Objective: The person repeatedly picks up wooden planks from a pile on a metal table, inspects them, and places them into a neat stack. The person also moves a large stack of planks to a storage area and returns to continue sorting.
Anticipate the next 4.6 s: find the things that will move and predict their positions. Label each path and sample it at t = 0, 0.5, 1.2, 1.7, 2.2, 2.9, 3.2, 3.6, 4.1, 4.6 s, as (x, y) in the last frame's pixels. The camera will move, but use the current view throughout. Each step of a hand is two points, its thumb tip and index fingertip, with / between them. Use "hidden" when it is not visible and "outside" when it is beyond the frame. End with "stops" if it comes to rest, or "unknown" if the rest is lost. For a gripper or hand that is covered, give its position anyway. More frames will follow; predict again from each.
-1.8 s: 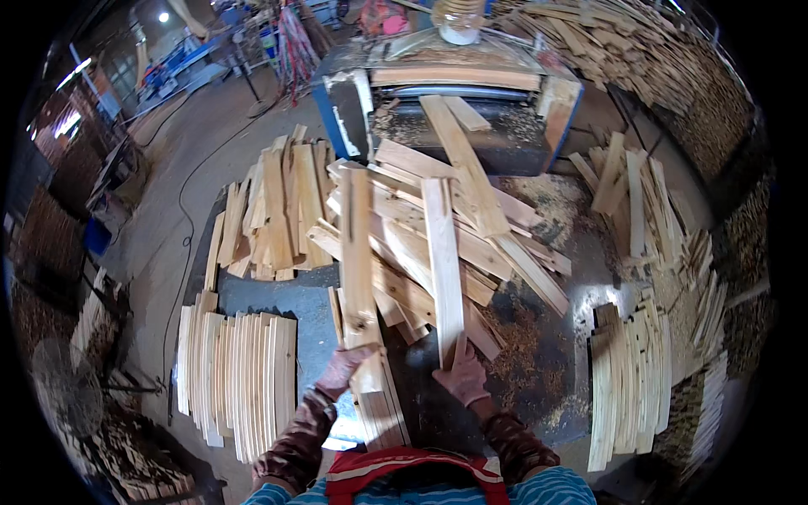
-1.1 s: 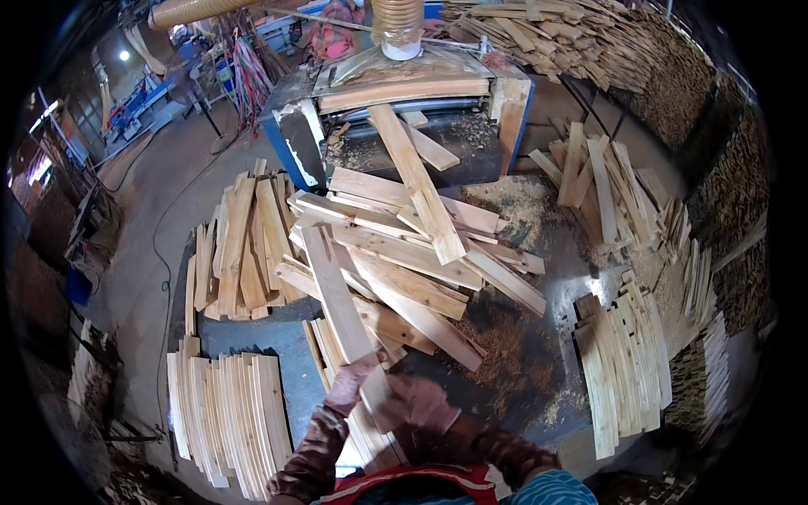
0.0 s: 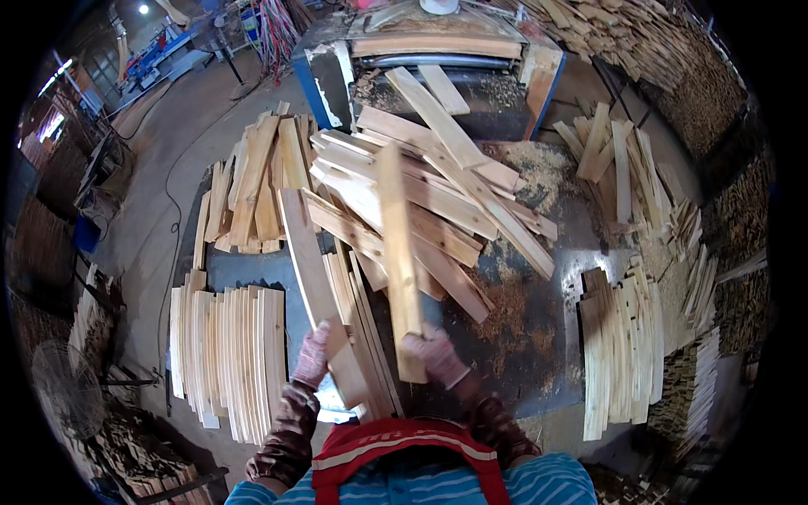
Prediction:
wooden plank with dark streak: (312, 290) (313, 259) (312, 305) (319, 334) hidden hidden hidden hidden hidden hidden
pale wooden plank: (321, 297) (318, 262) (317, 305) (324, 334) hidden hidden hidden hidden hidden hidden
knotty yellow plank: (399, 259) (321, 258) (324, 305) (331, 334) hidden hidden hidden hidden hidden hidden
golden wooden plank: (436, 117) (436, 117) (405, 151) (423, 200) (303, 252) (281, 351) hidden hidden hidden hidden
pale wooden plank: (443, 90) (443, 90) (443, 90) (443, 90) (443, 90) (400, 221) (361, 241) (289, 333) (284, 346) (289, 343)
knotty wooden plank: (492, 212) (492, 212) (492, 212) (492, 212) (492, 212) (492, 212) (492, 212) (483, 200) (436, 301) (370, 334)
left hand: (326, 321)/(343, 323) (338, 314)/(346, 303) (338, 366)/(329, 352) (266, 387)/(251, 382) (316, 295)/(319, 281) (314, 317)/(296, 295) (337, 300)/(331, 268) (292, 389)/(287, 380) (316, 364)/(299, 353) (353, 358)/(342, 354)
right hand: (405, 339)/(402, 336) (352, 328)/(347, 308) (436, 233)/(436, 223) (459, 265)/(428, 263) (402, 247)/(424, 206) (367, 353)/(391, 317) (413, 310)/(426, 286) (515, 243)/(525, 227) (468, 354)/(470, 353) (390, 372)/(393, 359)

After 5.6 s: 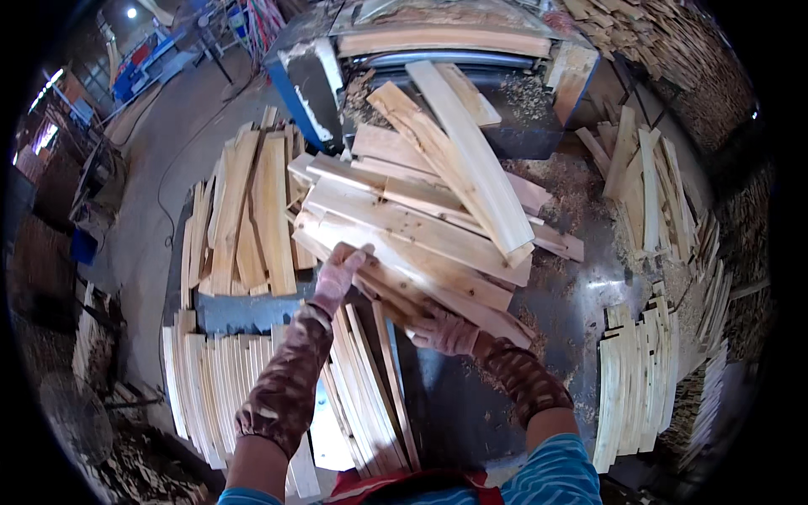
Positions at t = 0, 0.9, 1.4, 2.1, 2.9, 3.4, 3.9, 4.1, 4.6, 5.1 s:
orange-toned wooden plank: (436, 158) (431, 254) (358, 352) (366, 328) (455, 291) (597, 368) (603, 380) (603, 380) (603, 380) hidden
whitish wooden plank: (470, 158) (470, 158) (470, 158) (470, 158) (470, 158) (493, 201) (480, 240) (448, 290) (444, 324) (394, 328)
tan wooden plank: (470, 95) (470, 95) (469, 148) (451, 391) (441, 415) hidden hidden hidden hidden hidden
cracked pale plank: hidden (486, 83) (486, 83) (486, 83) (486, 83) (486, 83) (496, 154) (443, 166) (432, 172) (481, 336)
left hand: (364, 264)/(351, 249) (380, 384)/(366, 359) (364, 381)/(388, 371) (347, 340)/(388, 348) (432, 377)/(436, 364) (429, 227)/(418, 186) (438, 317)/(427, 282) (400, 352)/(397, 352) (394, 393)/(395, 387) (372, 411)/(375, 403)
right hand: (427, 341)/(415, 333) (441, 336)/(462, 317) (482, 226)/(510, 189) (482, 465)/(499, 434) (455, 352)/(459, 337) (600, 405)/(606, 400) (497, 229)/(523, 195) (457, 240)/(472, 216) (419, 252)/(457, 216) (495, 416)/(516, 379)

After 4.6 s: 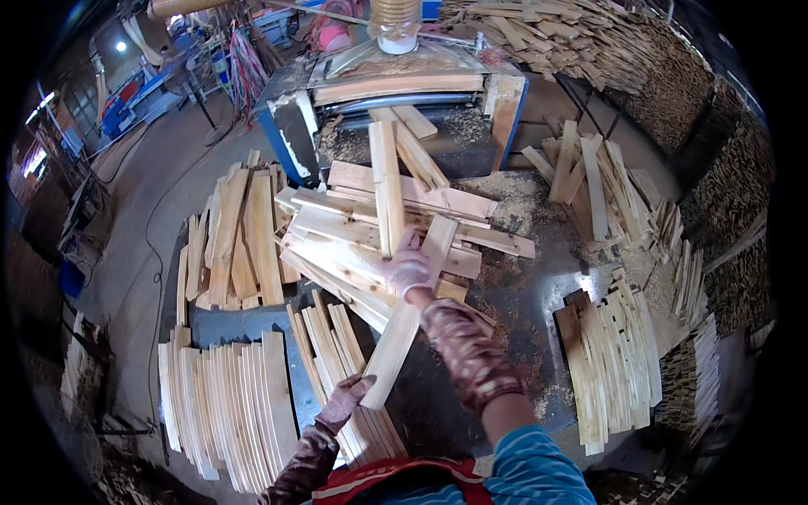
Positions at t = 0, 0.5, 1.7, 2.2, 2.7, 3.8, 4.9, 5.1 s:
whitish wooden plank: (409, 313) (363, 316) (283, 385) (280, 386) stops
cracked pale plank: (386, 187) (437, 312) (372, 374) hidden hidden hidden hidden hidden
streaked wooden plank: (417, 154) (417, 154) (400, 183) (310, 335) (207, 223) (218, 231) stops
light wooden plank: (414, 121) (414, 121) (414, 121) (414, 121) (410, 188) (230, 234) hidden hidden
tan wooden plank: hidden hidden (408, 124) (408, 124) (408, 124) (397, 172) (323, 302) (323, 318)
light wooden plank: hidden hidden hidden hidden (399, 114) (399, 114) (395, 160) (393, 232)
left hand: (372, 378)/(374, 378) (353, 395)/(356, 392) (305, 411)/(291, 399) (296, 324)/(303, 321) (198, 239)/(209, 235) (294, 309)/(272, 287) (327, 353)/(345, 343) (334, 358)/(350, 352)
right hand: (384, 256)/(414, 226) (468, 397)/(481, 359) (420, 277)/(446, 239) (404, 386)/(405, 352) (416, 285)/(434, 248) (418, 255)/(430, 239) (419, 236)/(433, 199) (419, 321)/(435, 282)

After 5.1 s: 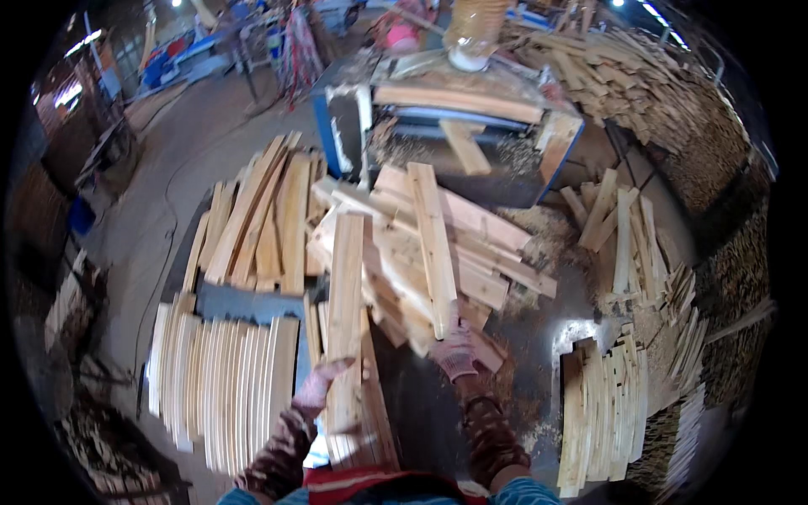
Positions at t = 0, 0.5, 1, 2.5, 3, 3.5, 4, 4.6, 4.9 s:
tan wooden plank: (345, 322) (298, 359) (286, 379) stops
light wooden plank: (432, 249) (418, 420) (388, 390) (387, 384) (387, 384) hidden hidden hidden hidden
tan wooden plank: (465, 146) (465, 146) (465, 146) (278, 185) (280, 210) (280, 210) (280, 210) (280, 210) hidden
pale streaked plank: (472, 128) (472, 128) (472, 128) (457, 171) (431, 351) (384, 387) (385, 393) hidden hidden
whitish wooden plank: hidden hidden hidden (476, 154) (476, 154) (476, 154) (456, 167) (386, 292) (377, 316)
yellowish wooden plank: hidden hidden hidden hidden (491, 147) (491, 147) (491, 147) (491, 147) (464, 174)
left hand: (344, 362)/(360, 358) (302, 399)/(300, 390) (284, 424)/(262, 404) (262, 244)/(236, 225) (321, 391)/(293, 376) (335, 392)/(321, 392) (335, 399)/(321, 395) (394, 357)/(394, 344) (357, 338)/(389, 340)
right hand: (432, 339)/(455, 304) (447, 495)/(455, 466) (405, 450)/(410, 438) (463, 227)/(481, 198) (444, 438)/(461, 408) (400, 455)/(406, 441) (476, 228)/(494, 201) (391, 391)/(395, 366) (466, 244)/(487, 221)

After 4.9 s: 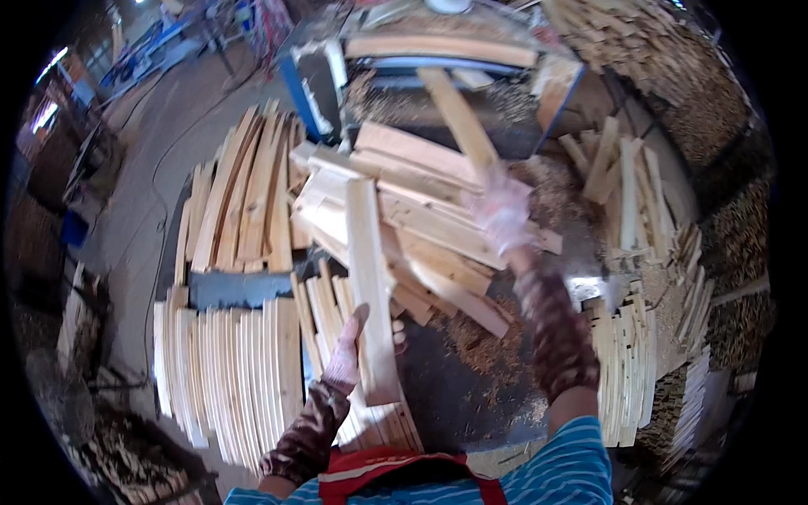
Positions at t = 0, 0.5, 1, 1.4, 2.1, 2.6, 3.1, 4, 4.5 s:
whitish wooden plank: (372, 290) (366, 294) (316, 364) (314, 354) hidden hidden hidden hidden hidden
yellowish wooden plank: (460, 122) (442, 158) (456, 323) (410, 319) (225, 172) (223, 186) hidden hidden hidden
plank with bark streak: (472, 78) (472, 78) (472, 78) (472, 78) (450, 113) (383, 241) (225, 164) (232, 164) hidden
knotty pale plank: (417, 216) (417, 216) (417, 216) (417, 216) (417, 216) (417, 216) (406, 213) (294, 302) (303, 346)
golden wooden plank: hidden hidden hidden hidden hidden hidden (410, 250) (414, 244) (402, 276)
left hand: (353, 315)/(389, 312) (350, 315)/(388, 311) (316, 394)/(310, 384) (331, 370)/(315, 350) (241, 208)/(249, 202) (399, 336)/(398, 319) (234, 234)/(208, 210) (316, 382)/(315, 365) (327, 399)/(310, 384)
right hand: (468, 202)/(490, 175) (462, 227)/(489, 195) (456, 401)/(489, 364) (422, 419)/(452, 381) (487, 177)/(511, 147) (388, 364)/(396, 334) (479, 266)/(501, 231) (463, 285)/(482, 253) (460, 318)/(432, 328)

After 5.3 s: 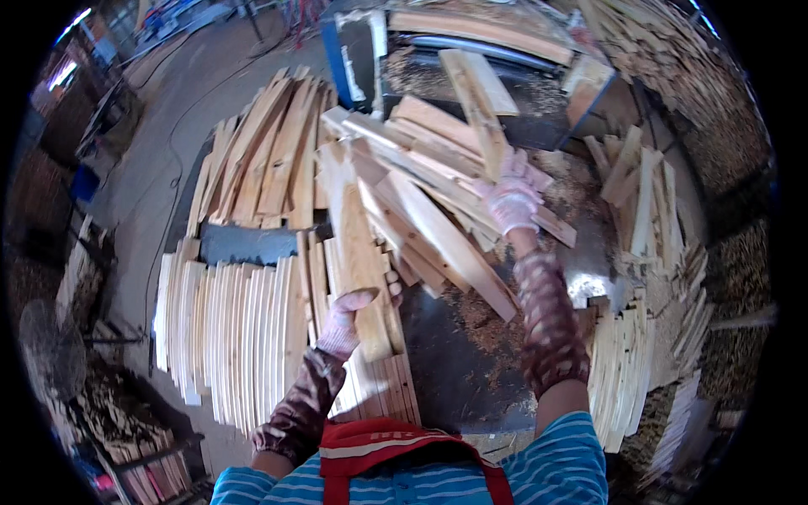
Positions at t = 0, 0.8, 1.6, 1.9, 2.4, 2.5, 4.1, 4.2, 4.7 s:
golden wooden plank: (357, 250) (356, 267) (198, 196) (242, 165) stops
dark-marked wooden plank: (476, 111) (449, 304) (464, 286) (401, 272) (303, 335) (305, 333) hidden hidden hidden
pinkish wooden plank: (454, 246) (454, 246) (454, 246) (454, 246) (428, 238) (424, 240) (551, 352) (567, 360) (591, 332)
whitish plank with knot: (490, 82) (490, 82) (490, 82) (490, 82) (490, 82) (490, 82) (490, 82) (496, 157) (502, 166)
yellowish plank with knot: hidden hidden (519, 83) (519, 83) (519, 83) (519, 83) (519, 83) (519, 83) (519, 115)
left hand: (367, 299)/(386, 283) (364, 316)/(377, 307) (194, 199)/(209, 192) (389, 305)/(392, 294) (299, 327)/(297, 329) (309, 328)/(304, 328) (471, 228)/(472, 232) (475, 223)/(475, 227) (432, 243)/(440, 246)
right hand: (477, 190)/(512, 155) (454, 368)/(469, 351) (449, 356)/(469, 322) (399, 367)/(409, 332) (471, 304)/(488, 280) (464, 313)/(482, 289) (548, 431)/(547, 427) (556, 430)/(557, 433) (524, 179)/(546, 157)

